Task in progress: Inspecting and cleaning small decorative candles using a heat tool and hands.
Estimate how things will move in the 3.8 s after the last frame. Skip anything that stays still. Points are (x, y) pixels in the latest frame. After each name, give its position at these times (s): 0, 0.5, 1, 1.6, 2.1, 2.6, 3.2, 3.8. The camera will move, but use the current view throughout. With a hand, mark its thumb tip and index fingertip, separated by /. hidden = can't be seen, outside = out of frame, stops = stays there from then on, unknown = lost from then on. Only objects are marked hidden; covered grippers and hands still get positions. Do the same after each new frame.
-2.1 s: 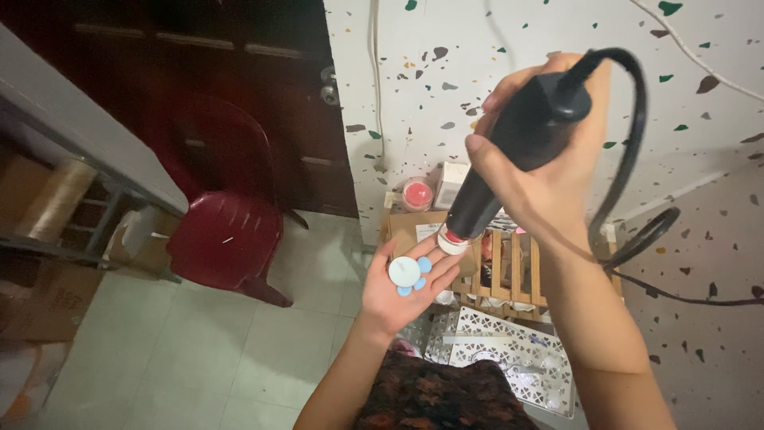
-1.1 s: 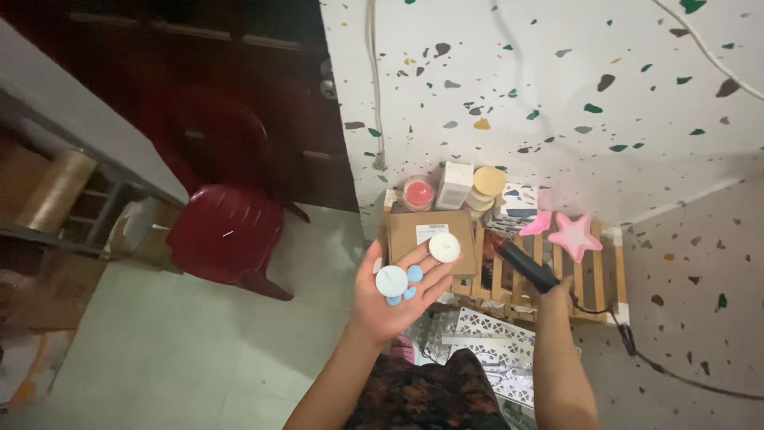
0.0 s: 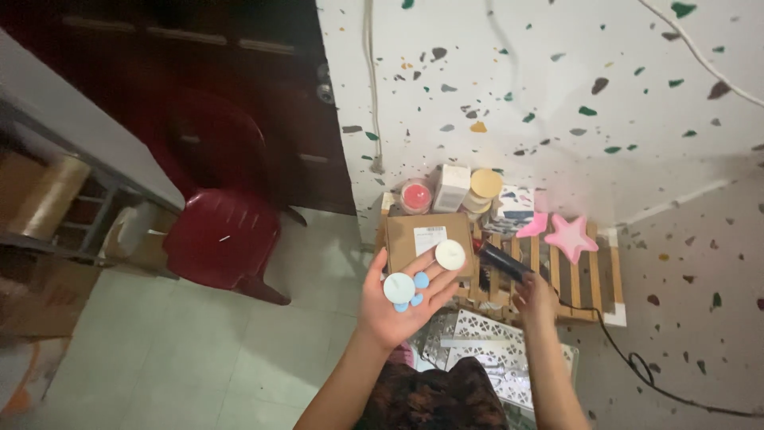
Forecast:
small white tealight candle: (450, 254) (453, 260) (453, 259) (453, 264) (450, 267) (446, 268) (447, 272) (447, 257)
pale blue tealight candle: (399, 288) (404, 294) (404, 296) (403, 300) (401, 303) (396, 305) (398, 309) (392, 300)
blue wax heart: (421, 279) (423, 286) (431, 284) (447, 262) (445, 265) (441, 265) (442, 268) (443, 255)
blue wax heart: (417, 300) (419, 307) (419, 307) (419, 313) (416, 315) (412, 318) (412, 321) (407, 312)
blue wax heart: (401, 306) (405, 314) (406, 315) (404, 319) (401, 322) (396, 325) (397, 328) (394, 319)
left hand: (383, 248)/(445, 247) (386, 255)/(445, 255) (386, 254)/(447, 252) (387, 257)/(450, 255) (384, 259)/(447, 257) (378, 262)/(443, 259) (380, 266)/(446, 263) (373, 259)/(434, 256)
right hand: (528, 275)/(526, 271) (429, 305)/(436, 292) (430, 300)/(449, 279) (449, 276)/(470, 253) (451, 288)/(467, 266) (458, 303)/(463, 288) (459, 308)/(471, 300) (446, 274)/(480, 250)

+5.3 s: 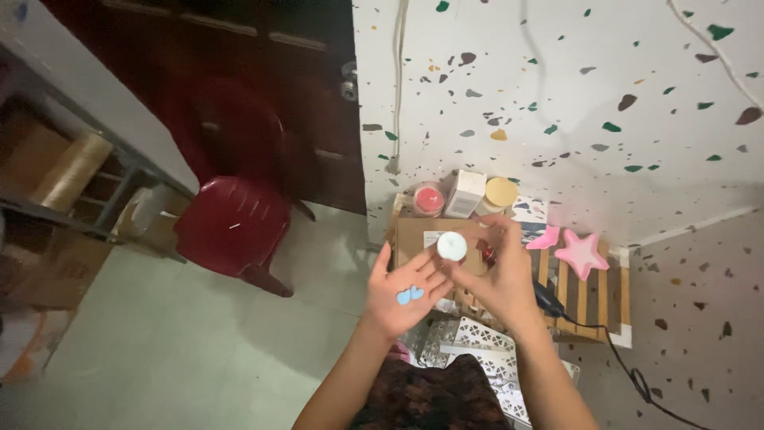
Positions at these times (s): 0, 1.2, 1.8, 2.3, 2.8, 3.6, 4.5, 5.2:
black heat gun with red nozzle: (540, 295) (533, 281) (627, 238) (552, 186) (537, 182) (522, 181) (519, 179) (498, 174)
pale blue tealight candle: (451, 246) (426, 252) (442, 257) (430, 251) stops
blue wax heart: (417, 293) (397, 292) (411, 295) (401, 294) (399, 295) stops
blue wax heart: (403, 297) (385, 296) (399, 301) (388, 299) (385, 301) stops
left hand: (385, 242)/(448, 243) (368, 245)/(428, 243) (385, 246)/(443, 245) (369, 245)/(430, 240) (363, 246)/(429, 242) stops
right hand: (451, 265)/(482, 219) (557, 271)/(575, 266) (704, 222)/(707, 202) (609, 147)/(617, 127) (586, 136)/(587, 120) (559, 126)/(566, 115) (553, 124)/(564, 110) (517, 117)/(534, 105)

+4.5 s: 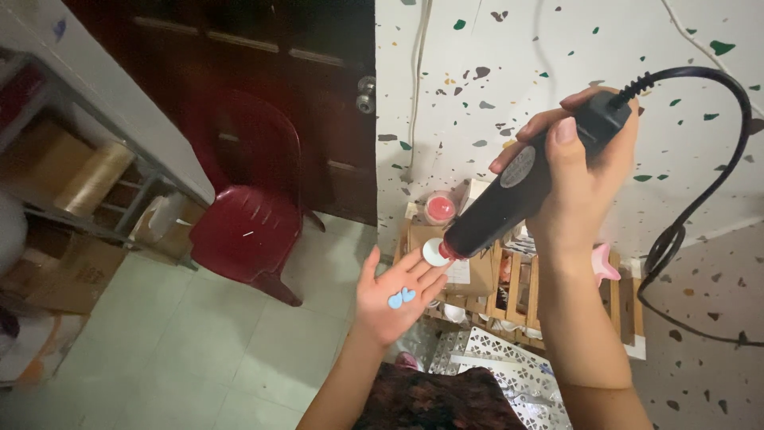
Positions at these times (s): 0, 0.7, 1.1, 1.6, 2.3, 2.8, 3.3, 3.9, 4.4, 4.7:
black heat gun with red nozzle: (532, 177) (513, 172) (508, 162) (500, 162) (497, 164) (490, 162) (487, 159) stops
right hand: (564, 124)/(574, 113) (532, 117)/(546, 107) (513, 102)/(534, 95) (506, 99)/(525, 94) (502, 102)/(519, 99) (502, 98)/(514, 101) (498, 95)/(511, 98) (498, 90)/(510, 98) stops

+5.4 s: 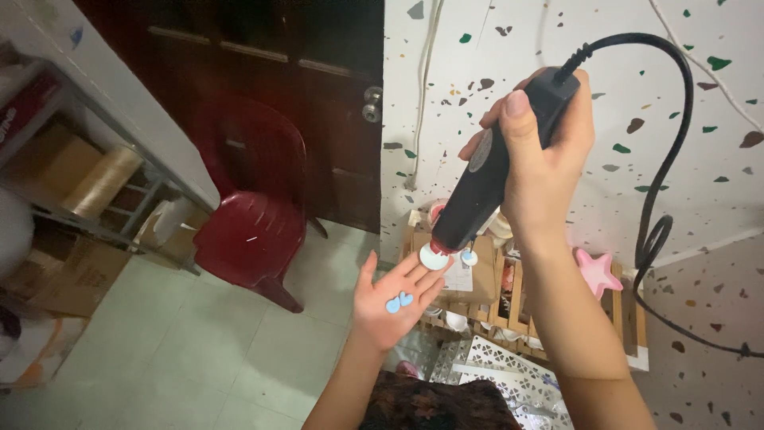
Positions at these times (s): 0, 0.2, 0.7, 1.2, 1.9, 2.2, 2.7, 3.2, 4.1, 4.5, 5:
black heat gun with red nozzle: (499, 161) (502, 162) (643, 214) (567, 276) (555, 263) (566, 239) stops
pale blue tealight candle: (433, 257) (435, 256) (443, 253) (453, 252) (455, 241) (455, 241) (445, 236) (440, 238) (448, 245) stops
blue wax heart: (406, 299) (407, 298) (414, 295) (424, 293) (427, 281) (428, 283) (428, 284) (423, 281) (447, 249) stops
blue wax heart: (393, 306) (394, 305) (402, 301) (411, 297) (414, 287) (416, 289) (416, 291) (402, 296) (405, 299) stops
left hand: (372, 251)/(437, 246) (373, 250)/(437, 245) (382, 247)/(445, 246) (394, 243)/(455, 245) (394, 232)/(457, 233) (393, 236)/(453, 233) (381, 244)/(441, 228) (377, 247)/(435, 232) (383, 249)/(442, 237) (386, 248)/(448, 236) (386, 250)/(450, 237)
right hand: (516, 94)/(522, 104) (520, 93)/(524, 101) outside/(728, 199) (616, 299)/(593, 288) (575, 283)/(574, 283) (553, 278)/(561, 277) (430, 298)/(435, 275) (416, 293)/(429, 274) (445, 260)/(453, 240) (446, 274)/(456, 242) (446, 280)/(450, 251)

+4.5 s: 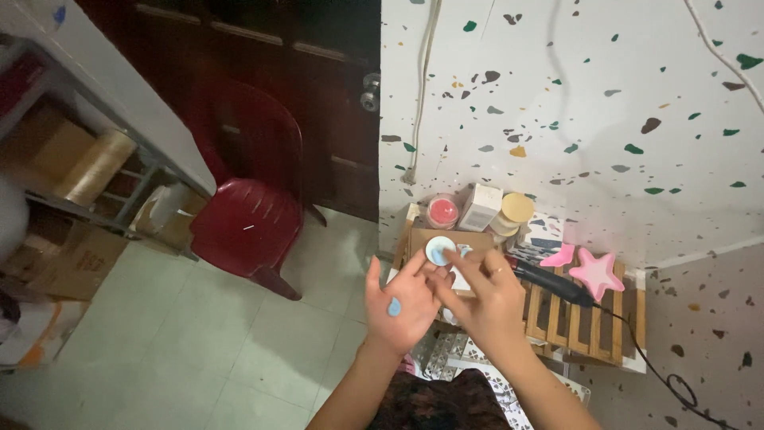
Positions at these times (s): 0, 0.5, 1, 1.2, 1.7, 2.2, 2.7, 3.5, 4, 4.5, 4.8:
pale blue tealight candle: (441, 251) (442, 252) (441, 251) (443, 255) (457, 275) (460, 280) (461, 281) (463, 287) (463, 293) (439, 280) (411, 276)
blue wax heart: (439, 257) (443, 256) (439, 256) (442, 260) (453, 279) (457, 283) (458, 284) (459, 290) (459, 297) (436, 284) (407, 279)
blue wax heart: (394, 307) (395, 308) (395, 307) (397, 308) (470, 272) (466, 277) (465, 278) (466, 284) (465, 288) (444, 279) (414, 273)
left hand: (374, 253)/(439, 242) (375, 254)/(441, 243) (372, 256)/(435, 241) (378, 259)/(437, 246) (395, 256)/(456, 263) (399, 258)/(461, 266) (401, 261)/(460, 268) (399, 266)/(464, 272) (394, 272)/(465, 281) (390, 273)/(441, 270) (371, 279)/(409, 266)
right hand: (435, 282)/(447, 250) (435, 288)/(440, 259) (398, 321)/(403, 297) (402, 324)/(403, 298) (479, 286)/(475, 261) (481, 294)/(469, 263) (468, 276)/(461, 264) (471, 282)/(462, 272) (467, 285)/(459, 278) (495, 244)/(491, 249) (462, 271)/(479, 246)

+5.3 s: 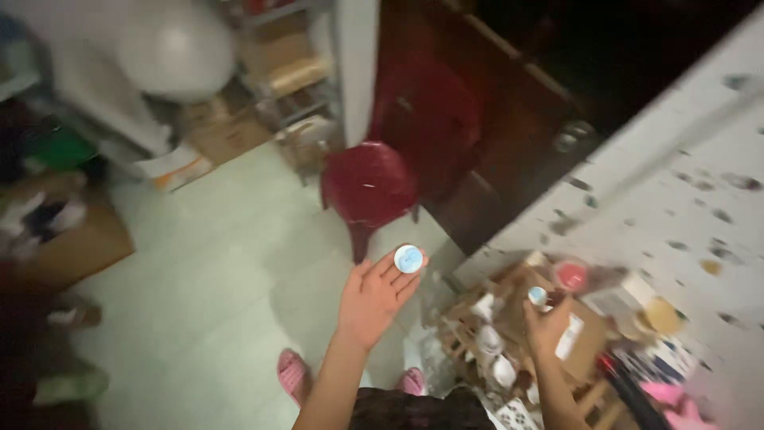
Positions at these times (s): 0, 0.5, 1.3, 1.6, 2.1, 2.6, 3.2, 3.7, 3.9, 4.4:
small white tealight candle: (537, 296) (191, 243) outside outside outside outside stops
pale blue tealight candle: (408, 259) (132, 276) outside outside outside hidden hidden hidden hidden hidden
blue wax heart: (536, 294) (187, 243) outside outside outside outside stops
blue wax heart: (406, 263) (131, 281) outside outside outside hidden hidden hidden hidden hidden
blue wax heart: (412, 257) (135, 272) outside outside outside hidden hidden hidden hidden hidden
left hand: (369, 260)/(407, 249) (84, 299)/(132, 268) outside outside outside outside outside outside outside outside
right hand: (526, 302)/(556, 295) (218, 249)/(236, 218) outside outside outside outside outside outside outside outside

